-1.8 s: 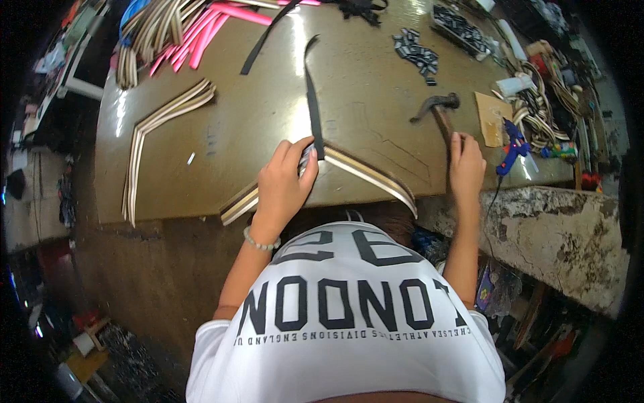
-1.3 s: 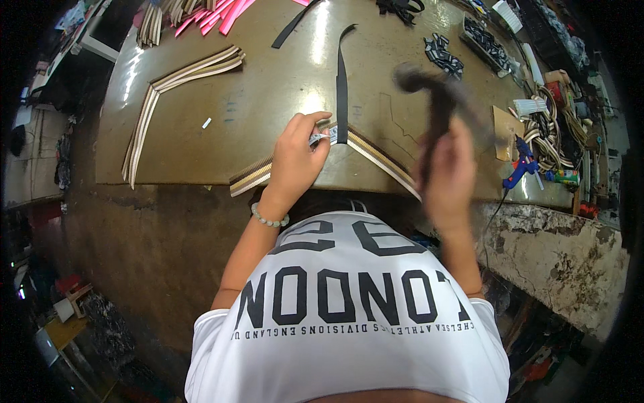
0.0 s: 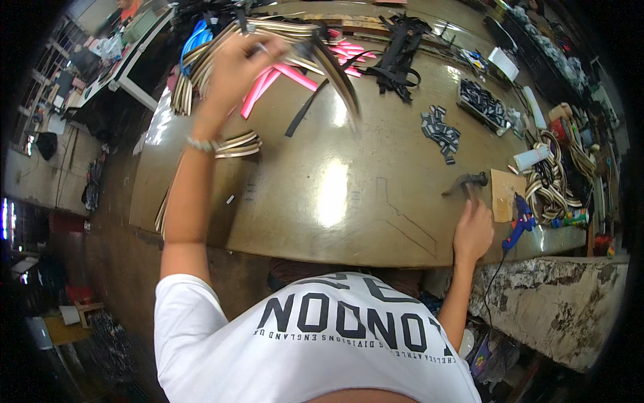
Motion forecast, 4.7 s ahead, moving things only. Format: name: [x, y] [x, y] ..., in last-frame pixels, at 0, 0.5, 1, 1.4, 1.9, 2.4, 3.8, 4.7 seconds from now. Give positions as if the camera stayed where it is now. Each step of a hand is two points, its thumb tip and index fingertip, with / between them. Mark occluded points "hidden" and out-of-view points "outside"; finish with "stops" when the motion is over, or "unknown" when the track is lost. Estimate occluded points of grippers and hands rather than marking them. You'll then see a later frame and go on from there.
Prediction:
claw hammer with wooden handle: [471, 196] [471, 196] [463, 212] stops
blue hot glue gun: [522, 219] [522, 219] [522, 219] [522, 219] [522, 219] [530, 216] [507, 164] hidden
striped V-shaped strap with black webbing attached: [305, 46] [242, 30] hidden hidden hidden hidden hidden hidden
black webbing strip: [315, 94] [328, 77] [349, 175] [348, 177] [348, 179] [351, 178] [350, 172] [350, 172]
brown and cream striped V-shaped strap: [187, 158] [187, 158] [187, 158] [187, 158] [187, 158] [187, 158] [187, 158] [265, 149]
bunch of small white tags: [259, 48] [283, 147] [310, 238] hidden hidden hidden [259, 229] hidden
left hand: [277, 55]/[272, 48] [308, 116]/[295, 112] [336, 235]/[328, 237] [341, 244]/[341, 230] [338, 271]/[343, 248] [342, 265]/[346, 244] [281, 229]/[259, 205] [246, 171]/[237, 154]
right hand: [469, 203]/[480, 202] [471, 202]/[482, 199] [339, 202]/[337, 206] [347, 110]/[351, 104] [433, 181]/[447, 159] [521, 213]/[529, 218] [492, 179]/[503, 174] [429, 199]/[437, 154]

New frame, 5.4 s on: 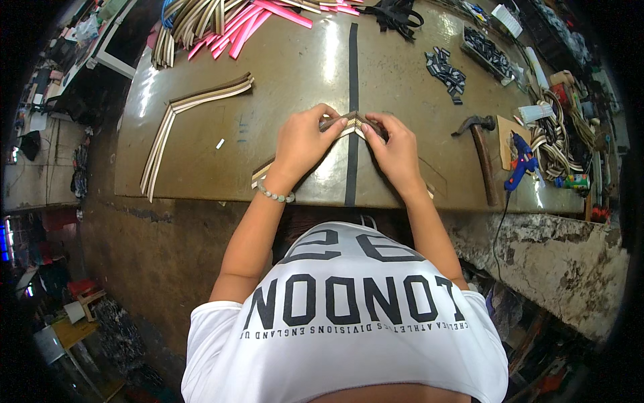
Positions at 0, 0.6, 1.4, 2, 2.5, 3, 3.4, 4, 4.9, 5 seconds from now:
blue hot glue gun: [523, 159] [523, 159] [532, 156] [401, 102] [395, 130] [531, 161] [529, 168] stops
brown and cream striped V-shaped strap: [353, 123] [352, 125] [352, 124] [353, 125] [355, 125] [353, 125] [351, 123] [358, 144] stops
small black label: hidden hidden hidden hidden hidden hidden [457, 101] [388, 138] [352, 143] [352, 144]
bunch of small white tags: hidden [324, 115] hidden hidden hidden hidden hidden [334, 140] [328, 150] [323, 144]
left hand: [345, 122]/[332, 119] [343, 128]/[348, 117] [342, 126]/[340, 116] [345, 127]/[343, 122] [345, 127]/[343, 121] [344, 128]/[342, 121] [343, 128]/[341, 119] [353, 144]/[347, 135] [347, 147]/[334, 149] [347, 146]/[336, 143]
right hand: [366, 127]/[370, 118] [371, 137]/[368, 119] [526, 158]/[539, 160] [400, 114]/[417, 98] [394, 144]/[413, 116] [528, 159]/[530, 168] [463, 109]/[464, 98] [395, 142]/[387, 127] [370, 206]/[367, 190] [364, 219]/[357, 201]

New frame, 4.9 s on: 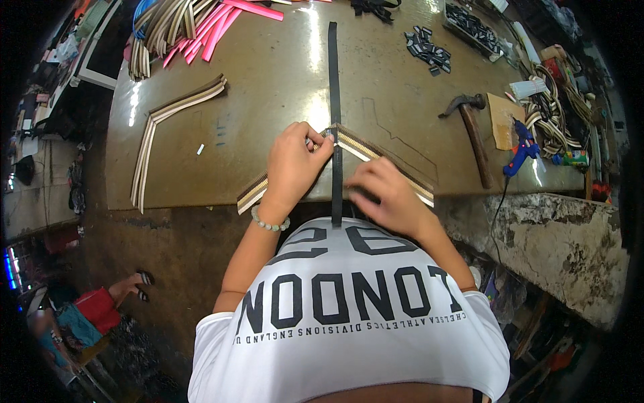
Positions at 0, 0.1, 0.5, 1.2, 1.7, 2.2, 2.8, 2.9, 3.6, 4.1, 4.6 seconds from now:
claw hammer with wooden handle: [471, 129] [471, 129] [471, 129] [471, 129] [471, 129] [471, 129] [361, 134] [379, 129] [453, 113] [460, 120] [460, 120]
black webbing strip: [335, 114] [335, 114] [331, 119] [329, 100] [331, 105] [333, 110] [333, 100] [333, 104] [330, 75] [365, 80] [342, 109]
brown and cream striped V-shaped strap: [337, 136] [337, 136] [337, 137] [337, 139] [340, 141] [334, 141] [339, 139] [339, 137] [368, 118] [358, 109] [348, 129]
left hand: [328, 139]/[315, 142] [327, 137]/[316, 135] [329, 141]/[325, 131] [329, 141]/[326, 132] [338, 142]/[330, 124] [328, 142]/[329, 132] [314, 142]/[312, 135] [315, 146]/[313, 136] [341, 136]/[337, 134] [348, 118]/[340, 108] [340, 125]/[333, 121]
right hand: [356, 198]/[351, 181] [352, 212]/[342, 194] [351, 182]/[340, 171] [337, 120]/[337, 120] [358, 124]/[355, 114] [365, 156]/[350, 133] [369, 146]/[377, 147] [375, 151]/[380, 152] [441, 118]/[435, 111] [358, 107]/[364, 117] [365, 126]/[350, 106]

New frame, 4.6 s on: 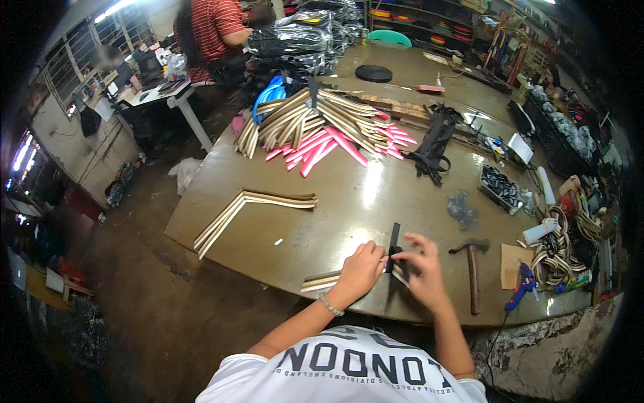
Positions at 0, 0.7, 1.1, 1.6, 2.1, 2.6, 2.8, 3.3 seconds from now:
blue hot glue gun: [524, 284] [524, 284] [524, 284] [494, 247] [430, 245] [424, 280] [520, 264] [516, 280]
black webbing strip: [393, 250] [387, 270] [386, 275] stops
bunch of small white tags: hidden hidden hidden [361, 261] [363, 259] [363, 259] [367, 264] [382, 279]
left hand: [385, 261]/[381, 257] [380, 267]/[391, 257] [378, 263]/[388, 247] [375, 268]/[380, 259] [377, 267]/[381, 259] [377, 266]/[383, 256] [367, 255]/[370, 238] [388, 275]/[390, 247]
right hand: [404, 265]/[398, 249] [387, 289]/[386, 280] [482, 296]/[488, 298] [496, 258]/[497, 253] [421, 256]/[437, 238] [428, 289]/[436, 271] [510, 265]/[514, 268] [393, 280]/[389, 272]

